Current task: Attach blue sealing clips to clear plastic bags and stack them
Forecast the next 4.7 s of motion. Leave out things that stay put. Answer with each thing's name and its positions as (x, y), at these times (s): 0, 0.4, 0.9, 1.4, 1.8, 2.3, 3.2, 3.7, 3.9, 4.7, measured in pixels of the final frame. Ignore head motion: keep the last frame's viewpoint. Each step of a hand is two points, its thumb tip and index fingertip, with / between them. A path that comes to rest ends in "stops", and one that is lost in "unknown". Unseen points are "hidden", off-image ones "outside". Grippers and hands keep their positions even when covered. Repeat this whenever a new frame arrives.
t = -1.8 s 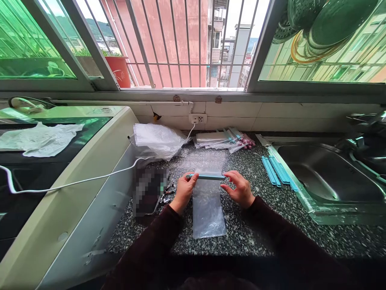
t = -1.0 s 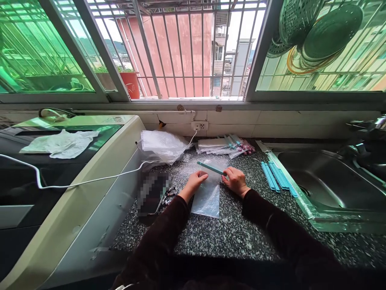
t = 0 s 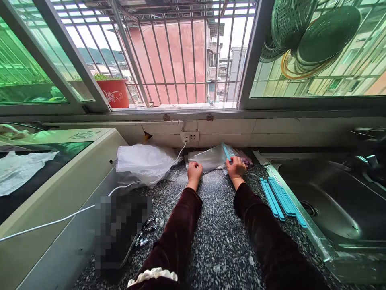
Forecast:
narrow clear plastic bag: (211, 159) (210, 158) (208, 160) (208, 167) stops
large translucent plastic bag: (145, 163) (145, 163) (145, 163) (145, 163) (146, 164) (143, 158) (188, 223) (194, 244) (207, 247) (217, 249)
left hand: (199, 164)/(198, 168) (197, 161)/(196, 161) (194, 172)/(194, 167) (119, 161)/(122, 159) (124, 159)/(127, 161) (110, 127)/(117, 131) (162, 173)/(163, 176) (162, 213)/(159, 213) (175, 226)/(171, 223) (191, 239)/(190, 240)
right hand: (228, 159)/(229, 159) (227, 158)/(229, 159) (223, 159)/(223, 160) (171, 165)/(171, 165) (162, 168)/(162, 167) (182, 151)/(185, 150) (221, 220)/(218, 225) (228, 232)/(231, 234) (237, 233)/(242, 238) (241, 230)/(247, 238)

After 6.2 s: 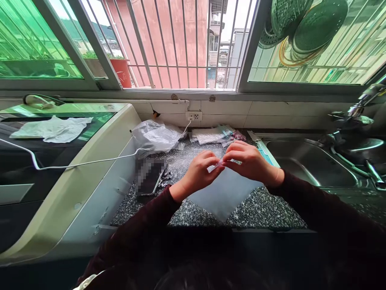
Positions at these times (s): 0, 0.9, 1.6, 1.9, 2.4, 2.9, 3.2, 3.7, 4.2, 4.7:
large translucent plastic bag: (224, 189) (201, 182) (218, 192) (214, 179) (218, 179) (220, 182) (224, 189) (218, 202) (214, 188) (213, 187)
left hand: (224, 166)/(221, 168) (197, 152)/(196, 159) (210, 168)/(207, 170) (201, 163)/(198, 167) (203, 176)/(203, 172) (211, 197)/(213, 189) (207, 193)/(209, 193) (195, 199)/(201, 199) (196, 197)/(196, 203) (195, 195)/(194, 203)
right hand: (222, 162)/(224, 165) (225, 165)/(228, 167) (216, 164)/(218, 166) (222, 172)/(222, 172) (230, 173)/(232, 175) (236, 180)/(240, 183) (240, 187)/(244, 195) (231, 192)/(225, 192) (227, 194)/(228, 198) (226, 188)/(232, 195)

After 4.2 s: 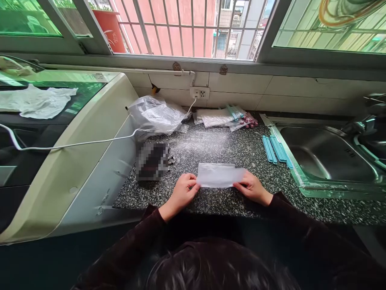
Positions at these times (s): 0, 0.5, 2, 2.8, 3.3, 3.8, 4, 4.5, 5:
large translucent plastic bag: (220, 176) (218, 175) (218, 167) (208, 171) (209, 181) (215, 180) (216, 169) (218, 166) (214, 161)
left hand: (200, 184)/(200, 190) (199, 183)/(198, 190) (206, 155)/(207, 158) (206, 148)/(205, 151) (212, 156)/(212, 159) (214, 160)/(209, 164) (214, 156)/(213, 157) (220, 164)/(219, 166) (216, 158)/(215, 158)
right hand: (234, 183)/(234, 187) (233, 177)/(239, 185) (226, 167)/(227, 160) (220, 180)/(224, 181) (216, 172)/(221, 175) (221, 161)/(226, 165) (227, 154)/(230, 159) (229, 152)/(230, 156) (279, 152)/(278, 154)

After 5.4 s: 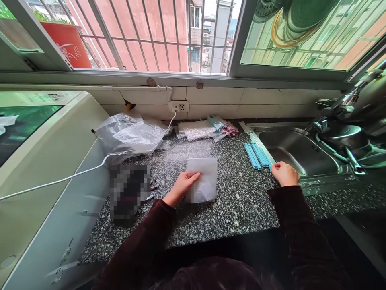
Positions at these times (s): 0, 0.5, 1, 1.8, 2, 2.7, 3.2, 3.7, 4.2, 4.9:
large translucent plastic bag: (202, 180) (201, 180) (198, 179) (198, 182) (197, 182) (197, 181) (199, 184) (195, 185) (196, 186) (199, 188)
blue sealing clip: (266, 156) (268, 157) (229, 153) (201, 167) (199, 167) (198, 168) (199, 171) (203, 168) stops
left hand: (202, 174)/(203, 175) (202, 174)/(201, 176) (198, 174)/(197, 171) (196, 174)/(197, 173) (196, 172)/(198, 171) (197, 171)/(198, 170) (200, 175)/(201, 174) (194, 171)/(196, 170) (189, 163)/(196, 169) (190, 163)/(196, 170)
right hand: (273, 167)/(274, 166) (271, 166)/(272, 167) (235, 160)/(236, 163) (213, 171)/(212, 169) (213, 172)/(212, 170) (214, 171)/(213, 167) (208, 175)/(209, 174) (213, 170)/(211, 169) stops

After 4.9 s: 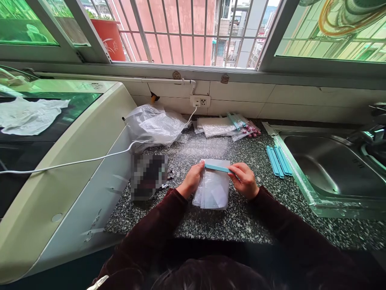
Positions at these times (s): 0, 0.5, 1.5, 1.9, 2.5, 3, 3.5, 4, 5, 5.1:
large translucent plastic bag: (213, 185) (213, 186) (214, 186) (214, 185) (214, 185) (213, 184) (212, 182) (209, 179) (207, 176) (207, 176)
blue sealing clip: (220, 168) (221, 169) (220, 169) (221, 168) (223, 167) (229, 165) (238, 166) (241, 163) (240, 160) (240, 160)
left hand: (207, 160)/(212, 167) (206, 160)/(211, 168) (207, 160)/(211, 167) (206, 160)/(210, 166) (206, 160)/(210, 166) (206, 160)/(210, 165) (202, 158)/(206, 162) (198, 157)/(201, 158) (193, 154)/(198, 155) (193, 154)/(198, 155)
right hand: (229, 173)/(225, 168) (230, 173)/(225, 168) (231, 173)/(226, 168) (231, 172)/(226, 167) (233, 170)/(229, 167) (238, 168)/(235, 165) (245, 164)/(244, 162) (250, 163)/(248, 159) (255, 160)/(249, 159) (254, 160)/(250, 158)

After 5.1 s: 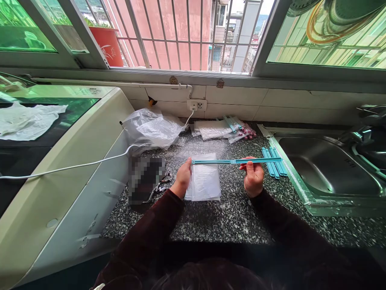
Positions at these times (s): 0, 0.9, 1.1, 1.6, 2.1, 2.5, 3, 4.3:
large translucent plastic bag: (204, 178) (204, 179) (204, 179) (203, 179) (211, 181) (213, 185) stops
blue sealing clip: (236, 162) (236, 165) (236, 166) (243, 165) (241, 165) (239, 170) (237, 171) (232, 174)
left hand: (191, 157)/(196, 157) (192, 158)/(196, 160) (192, 157)/(197, 159) (204, 166)/(203, 165) (209, 172)/(210, 171) (213, 175)/(214, 173) (209, 168)/(212, 168) (210, 170)/(210, 171)
right hand: (249, 161)/(246, 159) (230, 168)/(231, 163) (231, 168)/(231, 166) (236, 165)/(236, 164) (234, 165)/(235, 164) (233, 171)/(232, 169) (230, 172)/(230, 170) (234, 176)/(234, 172)

